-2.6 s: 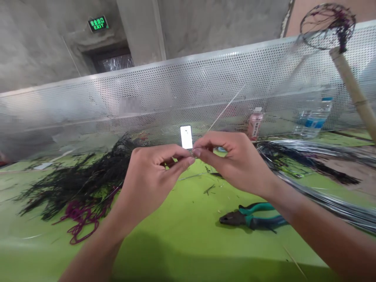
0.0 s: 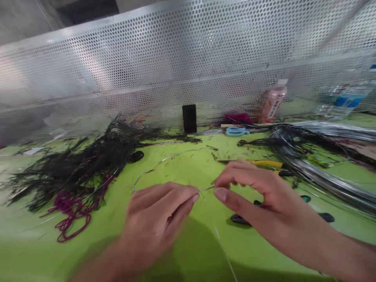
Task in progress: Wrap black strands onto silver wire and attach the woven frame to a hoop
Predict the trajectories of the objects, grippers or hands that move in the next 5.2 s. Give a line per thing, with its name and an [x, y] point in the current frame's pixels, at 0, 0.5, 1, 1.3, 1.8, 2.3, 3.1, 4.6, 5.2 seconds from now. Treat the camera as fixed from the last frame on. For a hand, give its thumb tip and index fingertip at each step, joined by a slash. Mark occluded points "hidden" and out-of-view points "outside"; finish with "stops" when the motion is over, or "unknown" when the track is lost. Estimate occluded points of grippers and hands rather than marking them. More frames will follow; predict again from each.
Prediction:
silver wire hoop: [188, 174] [196, 181] [199, 179] [194, 173] [195, 163] [201, 165] [204, 171] [205, 168] [214, 152]
thin silver binding strip: [214, 223] [200, 223] [187, 181] [172, 154] [181, 135] [193, 138] [189, 126] [187, 144] [202, 176]
left hand: [197, 196]/[199, 198] [200, 202]/[204, 195] [197, 202]/[206, 208] [191, 189]/[197, 199] [194, 165]/[197, 182] [202, 160]/[201, 180] [201, 173]/[195, 162] [192, 178]/[203, 166] [205, 163]/[207, 165]
right hand: [213, 193]/[216, 201] [213, 214]/[214, 227] [212, 216]/[210, 229] [201, 199]/[204, 208] [202, 176]/[201, 173] [200, 174]/[209, 178] [205, 176]/[209, 190] [217, 170]/[201, 178] [226, 160]/[216, 162]

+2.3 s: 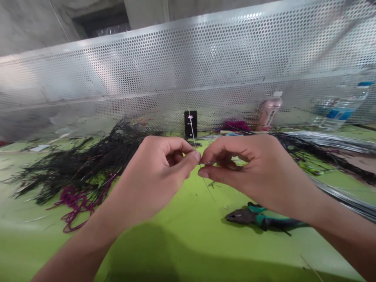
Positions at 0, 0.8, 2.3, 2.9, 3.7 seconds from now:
silver wire hoop: [200, 162] [201, 166] [202, 164] [210, 151] [216, 173]
thin silver binding strip: [194, 139] [190, 129] [189, 144] [200, 170] [220, 220]
left hand: [201, 157]/[199, 174] [199, 168]/[194, 158] [192, 173]/[201, 163] [202, 159]/[204, 162] [208, 173]/[208, 173]
right hand: [198, 170]/[205, 173] [202, 170]/[205, 182] [212, 167]/[199, 172] [218, 156]/[211, 159] [214, 195]/[223, 180]

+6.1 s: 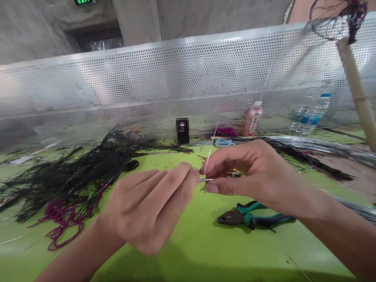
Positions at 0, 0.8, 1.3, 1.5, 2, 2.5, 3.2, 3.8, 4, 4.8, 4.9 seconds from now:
silver wire hoop: [203, 179] [200, 172] [195, 172] [193, 171] [196, 175] [199, 177] [205, 181] [196, 174] [193, 168] [198, 178] [199, 174]
thin silver binding strip: [210, 153] [220, 161] [235, 188] [203, 212] [201, 222] [202, 176] [202, 161] [225, 184] [231, 213] [202, 176] [202, 167]
left hand: [186, 187]/[193, 176] [183, 176]/[188, 173] [183, 177]/[188, 173] [182, 171]/[186, 173] [184, 189]/[191, 169] [184, 182]/[190, 175] [187, 194]/[193, 175] [184, 175]/[189, 173] [181, 171]/[188, 168] [184, 181]/[190, 180] [183, 177]/[188, 185]
right hand: [204, 195]/[202, 180] [205, 172]/[209, 181] [203, 172]/[198, 183] [207, 179]/[192, 183] [193, 189]/[203, 193] [195, 181]/[204, 190] [197, 192]/[192, 194] [204, 174]/[200, 182] [206, 172]/[199, 176] [201, 178]/[211, 188] [208, 177]/[217, 190]

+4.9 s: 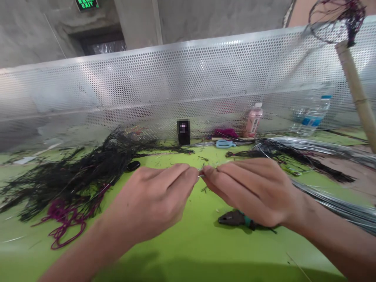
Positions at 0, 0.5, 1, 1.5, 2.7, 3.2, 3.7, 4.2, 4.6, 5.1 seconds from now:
silver wire hoop: [200, 174] [200, 177] [195, 172] [202, 179] [199, 185] [195, 179] [198, 183] [196, 174] [194, 175] [193, 177]
thin silver binding strip: [203, 168] [199, 149] [211, 203] [218, 227] [209, 184] [216, 174] [210, 183] [230, 197] [211, 212] [200, 211]
left hand: [184, 177]/[189, 185] [183, 184]/[191, 173] [182, 173]/[188, 173] [186, 192]/[191, 173] [188, 187]/[188, 202] [170, 186]/[175, 197] [186, 185]/[190, 195] [179, 177]/[183, 187] [180, 181]/[189, 184] [192, 180]/[198, 182]
right hand: [208, 177]/[218, 189] [201, 184]/[197, 180] [207, 174]/[204, 190] [200, 193]/[209, 192] [212, 183]/[215, 196] [223, 175]/[224, 183] [209, 186]/[217, 201] [219, 174]/[212, 173] [208, 176]/[206, 179] [211, 173]/[207, 179]

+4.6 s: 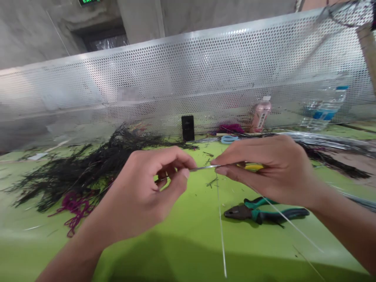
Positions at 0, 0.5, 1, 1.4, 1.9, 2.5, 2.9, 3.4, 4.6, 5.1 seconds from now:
silver wire hoop: [203, 168] [201, 169] [201, 162] [188, 167] [183, 170] [200, 182] [201, 178] [199, 180] [201, 180] [203, 180]
thin silver binding strip: [220, 204] [209, 202] [204, 192] [194, 185] [195, 188] [198, 207] [220, 225] [213, 211] [196, 217] [198, 222]
left hand: [188, 173]/[198, 176] [200, 172]/[207, 175] [187, 178]/[205, 173] [193, 183]/[203, 172] [216, 194]/[211, 176] [202, 191]/[203, 194] [200, 194]/[203, 202] [203, 199]/[203, 213] [201, 194]/[197, 218] [203, 192]/[200, 216]
right hand: [216, 168]/[214, 172] [219, 166]/[216, 172] [219, 167]/[217, 171] [212, 174]/[208, 185] [212, 183]/[199, 184] [207, 190]/[203, 194] [210, 194]/[210, 207] [207, 201]/[211, 212] [211, 194]/[210, 209] [210, 194]/[209, 205]

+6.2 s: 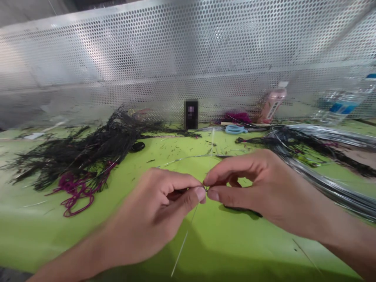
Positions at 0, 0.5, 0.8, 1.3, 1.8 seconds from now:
thin silver binding strip: [199, 202] [208, 198] [219, 221] [206, 188] [210, 176]
left hand: [203, 191]/[182, 217] [206, 185]/[200, 208] [202, 189]/[201, 195] [203, 187]/[191, 214] [208, 182]/[207, 198]
right hand: [207, 195]/[209, 199] [220, 187]/[209, 197] [212, 196]/[210, 195] [207, 186]/[214, 201] [216, 175]/[223, 192]

